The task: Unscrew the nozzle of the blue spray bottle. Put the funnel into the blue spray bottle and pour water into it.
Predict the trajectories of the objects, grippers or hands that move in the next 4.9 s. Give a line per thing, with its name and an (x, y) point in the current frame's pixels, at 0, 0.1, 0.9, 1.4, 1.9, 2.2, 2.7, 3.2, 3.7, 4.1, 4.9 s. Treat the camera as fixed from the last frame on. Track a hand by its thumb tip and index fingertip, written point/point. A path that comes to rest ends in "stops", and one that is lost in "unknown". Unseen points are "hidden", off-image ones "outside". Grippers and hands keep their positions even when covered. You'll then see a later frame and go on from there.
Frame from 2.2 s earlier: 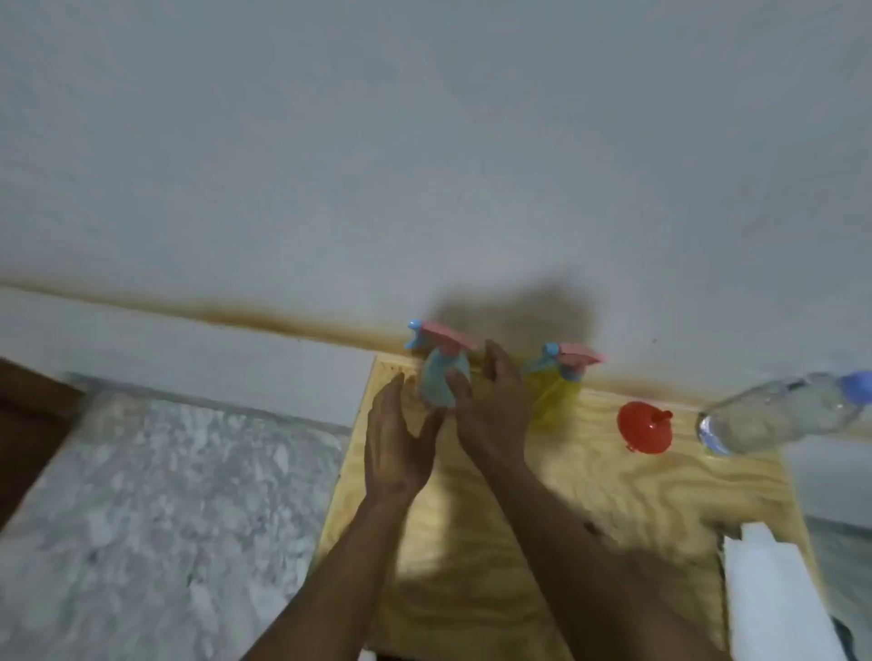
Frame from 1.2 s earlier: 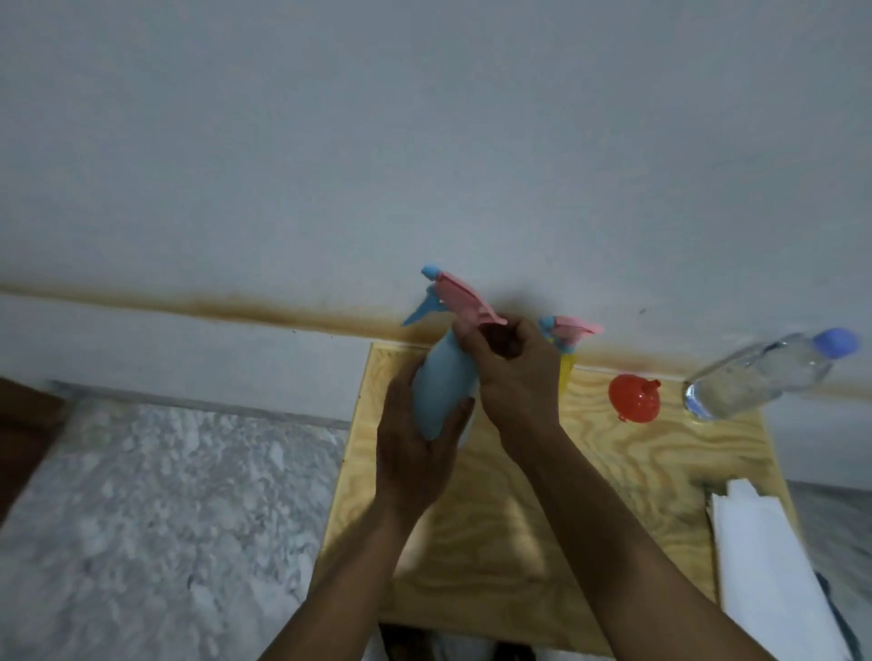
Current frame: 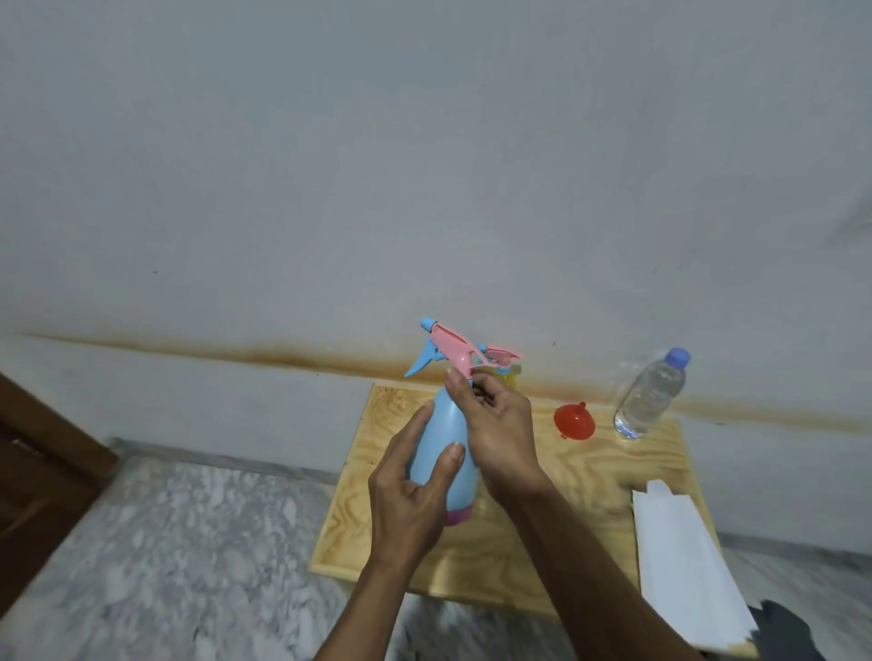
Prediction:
blue spray bottle: (446, 452) (427, 448) (384, 403) (375, 394) (364, 397) (362, 401) (357, 402) (354, 408) (367, 427) (394, 439) (419, 483)
pink and blue spray nozzle: (450, 346) (430, 344) (400, 307) (389, 299) (385, 304) (394, 299) (382, 302) (383, 309) (388, 319) (428, 320) (482, 470)
left hand: (455, 447)/(425, 403) (435, 440)/(408, 401) (392, 400)/(374, 363) (373, 384)/(362, 353) (364, 382)/(350, 353) (362, 387)/(349, 355) (359, 390)/(348, 357) (359, 397)/(342, 362) (379, 427)/(355, 385) (401, 442)/(381, 403) (430, 493)/(403, 457)
right hand: (445, 368)/(443, 388) (429, 362)/(425, 382) (401, 330)/(398, 339) (397, 325)/(390, 327) (376, 331)/(386, 324) (370, 327)/(382, 330) (379, 325)/(376, 334) (365, 328)/(380, 330) (382, 337)/(395, 338) (433, 344)/(427, 348) (487, 484)/(485, 502)

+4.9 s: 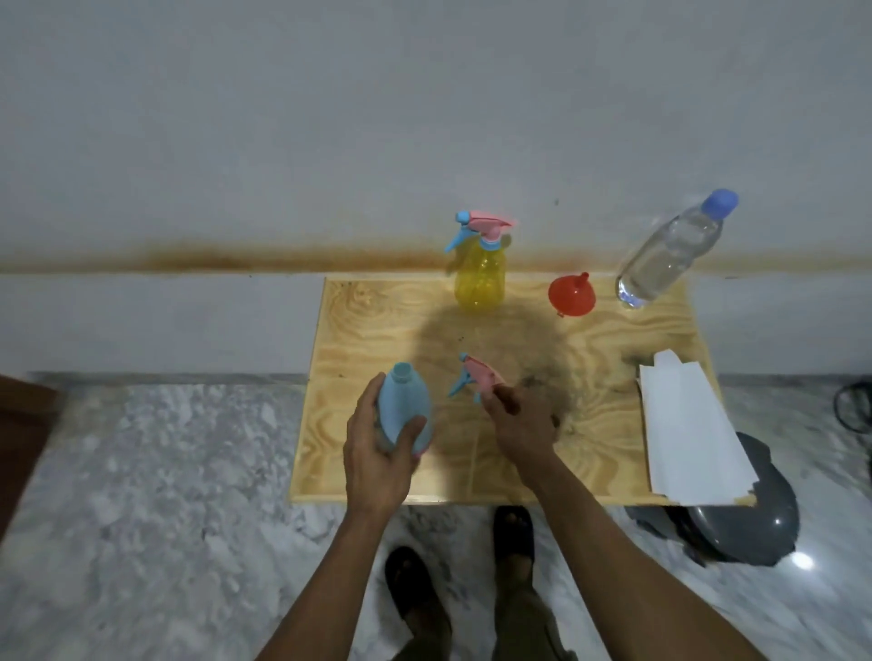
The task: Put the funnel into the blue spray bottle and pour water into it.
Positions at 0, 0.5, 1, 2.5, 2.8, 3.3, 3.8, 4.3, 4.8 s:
blue spray bottle: (405, 406) (428, 411) (432, 410) (433, 406) (431, 409) (421, 419) (421, 423) (430, 424) (435, 413)
red funnel: (572, 294) (572, 294) (572, 294) (467, 340) (447, 350) (431, 380) stops
left hand: (420, 416)/(380, 377) (443, 424)/(411, 390) (453, 425)/(416, 396) (448, 417)/(412, 387) (447, 419)/(410, 387) (448, 422)/(413, 392) (447, 426)/(416, 398) (438, 442)/(409, 417) (623, 375)/(600, 346)
right hand: (485, 389)/(485, 411) (494, 388)/(490, 399) (546, 316)/(568, 304) (461, 359)/(494, 326) (437, 390)/(477, 340) (426, 416)/(464, 356) (430, 421)/(461, 359) (491, 400)/(513, 353) (736, 233)/(761, 223)

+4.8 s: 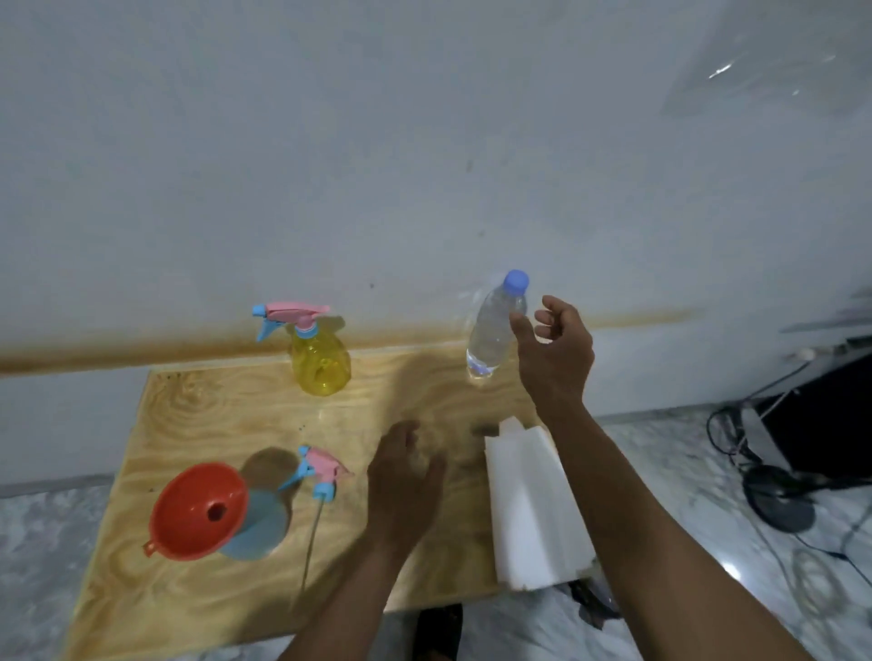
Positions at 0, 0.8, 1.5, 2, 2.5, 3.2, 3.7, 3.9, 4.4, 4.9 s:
clear plastic water bottle: (495, 328) (497, 313) (431, 450) (402, 526) (406, 520) (406, 520) (406, 523) (404, 523) (406, 518) (412, 512)
blue bottle cap: (515, 282) (515, 280) (448, 414) (408, 512) (419, 504) (416, 508) (418, 509) (413, 506) (417, 509) (486, 497)
left hand: (441, 458)/(420, 428) (505, 333)/(488, 314) (455, 461)/(411, 409) (429, 535)/(388, 479) (432, 539)/(395, 477) (437, 533)/(393, 481) (440, 542)/(391, 481) (434, 543)/(387, 480) (435, 537)/(394, 481) (436, 531)/(393, 479)
right hand: (517, 312)/(543, 300) (508, 288)/(518, 274) (437, 423)/(448, 400) (400, 516)/(408, 477) (403, 509)/(420, 482) (396, 515)/(416, 468) (400, 514)/(421, 478) (410, 511)/(406, 466) (406, 515)/(415, 471) (475, 502)/(486, 481)

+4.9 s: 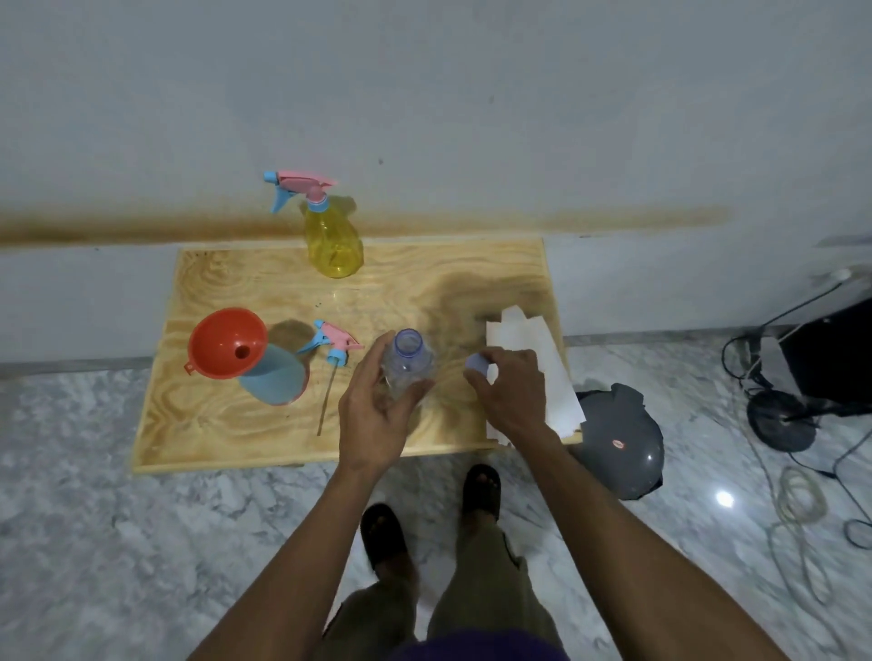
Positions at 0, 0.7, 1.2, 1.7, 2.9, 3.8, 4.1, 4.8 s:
clear plastic water bottle: (407, 365) (410, 364) (412, 366) (400, 365) (303, 330) (299, 343) stops
blue bottle cap: (477, 364) (464, 386) hidden hidden (461, 387) stops
left hand: (426, 377)/(392, 336) (426, 379)/(390, 338) (432, 381)/(390, 333) (252, 366)/(171, 343) (258, 366)/(207, 310) stops
right hand: (468, 369)/(480, 355) (464, 391)/(467, 380) (405, 384)/(415, 354) (372, 388)/(412, 343) (312, 365)/(302, 296) (318, 372)/(306, 306) (320, 373)/(305, 307) (326, 372)/(307, 305)

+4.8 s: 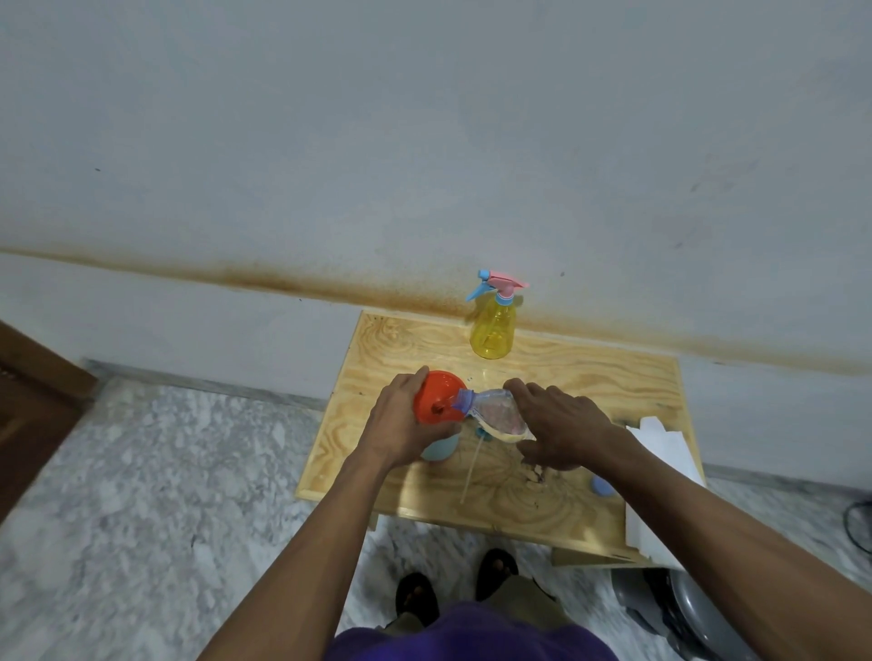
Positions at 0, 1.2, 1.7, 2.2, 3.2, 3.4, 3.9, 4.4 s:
pink and blue spray nozzle: (482, 435) (482, 435) (482, 435) (482, 435) (482, 435) (482, 435) (482, 435) (483, 409)
red funnel: (439, 397) (438, 400) (433, 401) (436, 393) (528, 467) (527, 466) (497, 476) (497, 476)
clear plastic water bottle: (507, 414) (556, 422) (604, 434) (608, 439) (617, 431) (613, 434) (592, 437) (592, 437)
left hand: (461, 424)/(422, 363) (459, 424)/(421, 362) (458, 427)/(422, 366) (474, 422)/(426, 355) (525, 495)/(539, 438) (536, 497)/(534, 434) (451, 457)/(404, 437) (451, 442)/(418, 411)
right hand: (516, 442)/(508, 381) (522, 429)/(565, 396) (577, 439)/(617, 414) (580, 455)/(613, 427) (590, 451)/(616, 419) (589, 462)/(621, 421) (518, 430)/(520, 432) (484, 414)/(506, 426)

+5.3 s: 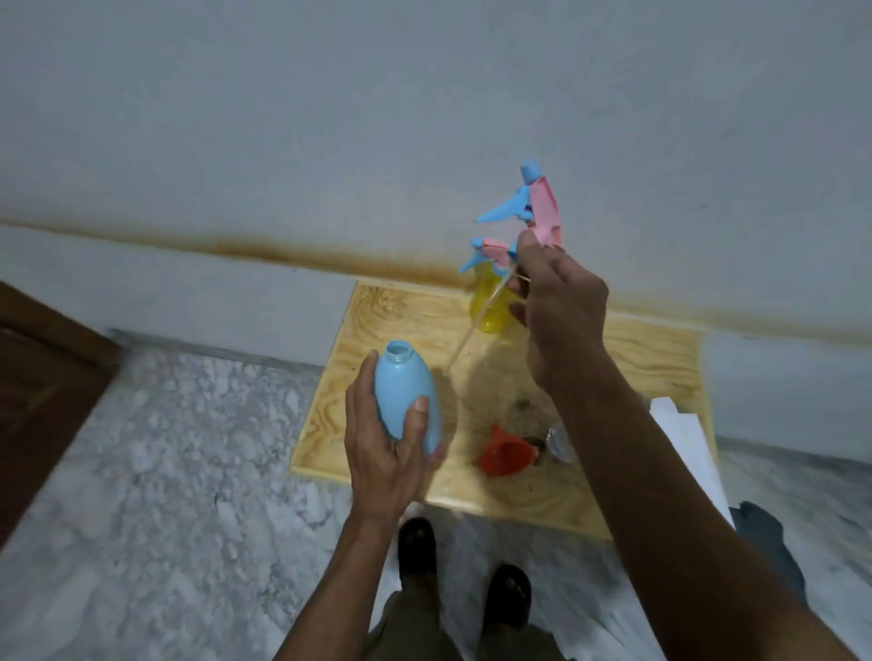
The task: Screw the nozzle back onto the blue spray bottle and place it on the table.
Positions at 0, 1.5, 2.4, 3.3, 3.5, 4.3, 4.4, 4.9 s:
blue spray bottle: (407, 398) (371, 403) (321, 392) (381, 366) (380, 362) (389, 437) (393, 448) (452, 625)
pink and blue spray nozzle: (540, 209) (403, 255) (390, 237) (403, 208) (386, 194) (409, 270) (420, 275) (486, 442)
left hand: (416, 395)/(371, 353) (372, 414)/(347, 329) (318, 383)/(285, 313) (356, 335)/(350, 278) (360, 334)/(350, 275) (378, 432)/(360, 355) (386, 454)/(365, 359) (452, 651)/(434, 533)
right hand: (520, 235)/(506, 267) (373, 327)/(393, 310) (286, 305)/(335, 287) (385, 258)/(377, 246) (381, 248)/(380, 244) (395, 335)/(378, 329) (403, 346)/(381, 337) (444, 480)/(448, 437)

